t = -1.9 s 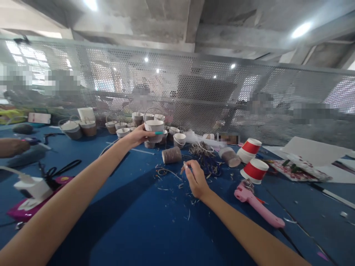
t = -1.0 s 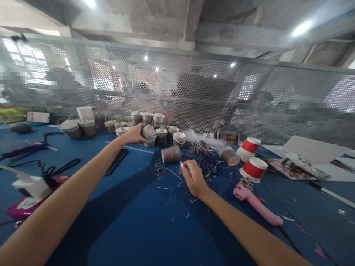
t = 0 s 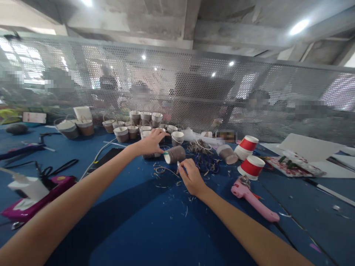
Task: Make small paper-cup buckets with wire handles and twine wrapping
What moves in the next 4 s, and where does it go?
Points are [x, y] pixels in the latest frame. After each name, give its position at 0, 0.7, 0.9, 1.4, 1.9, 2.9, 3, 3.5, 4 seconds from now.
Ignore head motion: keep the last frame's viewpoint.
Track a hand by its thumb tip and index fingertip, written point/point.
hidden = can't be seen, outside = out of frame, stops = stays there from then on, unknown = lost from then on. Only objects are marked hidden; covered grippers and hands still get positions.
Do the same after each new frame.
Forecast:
twine-wrapped paper cup bucket: [175, 154] [178, 150] [181, 143] [183, 151] [186, 157] [180, 158] [180, 158] [181, 158] [189, 154]
left hand: [163, 154]/[170, 136] [176, 160]/[178, 137] [179, 155]/[174, 129] [187, 164]/[180, 138] [184, 160]/[183, 143] [186, 172]/[175, 144] [186, 172]/[175, 144] [186, 173]/[175, 144] [164, 164]/[174, 137]
right hand: [179, 165]/[179, 173] [188, 158]/[185, 166] [189, 160]/[195, 146] [179, 170]/[197, 143] [179, 171]/[197, 145] [179, 172]/[187, 146] [179, 172]/[187, 147] [179, 172]/[187, 147] [183, 161]/[197, 144]

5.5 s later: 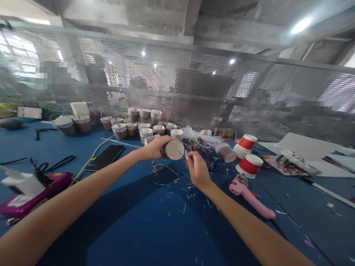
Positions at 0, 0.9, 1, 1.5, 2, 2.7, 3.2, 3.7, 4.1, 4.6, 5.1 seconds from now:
twine-wrapped paper cup bucket: [174, 149] [176, 145] [177, 144] [179, 153] [171, 155] [172, 158] [172, 157] [171, 158] [171, 158] [174, 158] [175, 159]
pink hot glue gun: [249, 197] [249, 197] [249, 197] [249, 197] [249, 197] [249, 197] [249, 197] [241, 188] [230, 174] [197, 164] [191, 168]
left hand: [171, 157]/[180, 140] [177, 157]/[175, 141] [178, 156]/[176, 141] [174, 159]/[182, 143] [164, 156]/[174, 143] [170, 186]/[173, 148] [174, 180]/[176, 150] [174, 180]/[177, 151] [173, 180]/[174, 146] [177, 180]/[179, 149] [178, 180]/[180, 149]
right hand: [187, 157]/[186, 158] [189, 157]/[188, 159] [190, 156]/[190, 152] [176, 164]/[184, 142] [172, 173]/[180, 147] [180, 173]/[178, 149] [197, 152]/[190, 145] [241, 197]/[246, 190] [227, 181]/[228, 187] [200, 174]/[195, 176] [190, 177]/[188, 180]

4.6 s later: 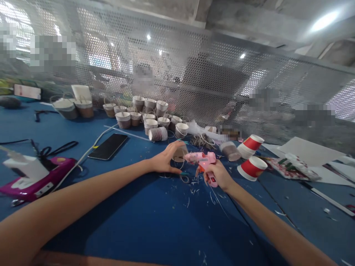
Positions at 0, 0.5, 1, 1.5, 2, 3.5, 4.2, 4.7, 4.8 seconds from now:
pink hot glue gun: [206, 162] [199, 165] stops
right hand: [206, 171]/[200, 173] [195, 173]/[193, 176] [194, 171]/[195, 177] [190, 168]/[196, 177] [190, 168]/[196, 176] [189, 168]/[195, 175] stops

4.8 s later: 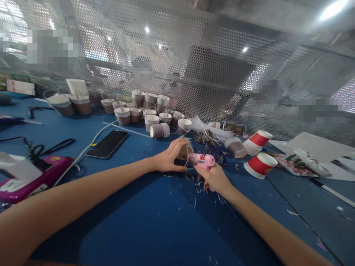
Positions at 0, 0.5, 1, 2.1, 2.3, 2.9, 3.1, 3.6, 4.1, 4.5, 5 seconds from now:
pink hot glue gun: [205, 162] [204, 162] [208, 163] [244, 181] stops
right hand: [194, 166]/[199, 173] [196, 168]/[202, 174] [197, 168]/[202, 175] [197, 171]/[204, 170] [188, 175]/[197, 177] [192, 174]/[200, 178] [196, 171]/[204, 181] [199, 167]/[202, 182] [199, 166]/[203, 181] [200, 167]/[208, 180] [201, 165]/[206, 179]

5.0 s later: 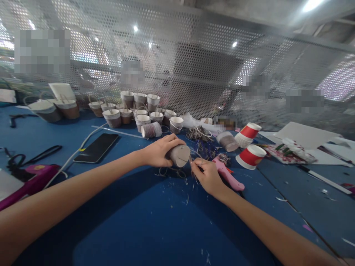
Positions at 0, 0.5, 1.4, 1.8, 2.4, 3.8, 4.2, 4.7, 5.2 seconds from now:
twine-wrapped paper cup bucket: [180, 154] [179, 155] [179, 154] [178, 144] [172, 149] [177, 151] stops
pink hot glue gun: [226, 173] [226, 173] [226, 173] [226, 173] [226, 173] [219, 160] [205, 163] [206, 162] [203, 163]
left hand: [170, 162]/[187, 145] [171, 162]/[186, 146] [171, 161]/[186, 146] [174, 153]/[180, 138] [162, 150]/[180, 142] [183, 174]/[183, 144] [179, 173]/[184, 143] [178, 173]/[182, 142] [181, 174]/[184, 144]
right hand: [191, 162]/[197, 175] [189, 164]/[198, 176] [190, 163]/[199, 173] [207, 158]/[205, 157] [203, 161]/[207, 158] [213, 167]/[211, 170] [199, 168]/[199, 172] [197, 165]/[198, 170] [193, 165]/[194, 170]

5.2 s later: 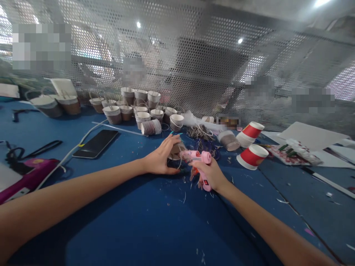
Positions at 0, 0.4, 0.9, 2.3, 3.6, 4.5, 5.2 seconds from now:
pink hot glue gun: [200, 161] [198, 161] [196, 162] [197, 161] [197, 161] [229, 143] [218, 147]
left hand: [179, 172]/[183, 142] [180, 173]/[184, 142] [180, 173]/[184, 143] [180, 174]/[184, 143] [179, 174]/[184, 143] [139, 120]/[140, 114] [126, 132]/[127, 134]
right hand: [191, 163]/[192, 169] [188, 164]/[192, 169] [187, 165]/[192, 172] [189, 162]/[194, 169] [190, 165]/[198, 170] [217, 148]/[222, 156] [209, 150]/[215, 160]

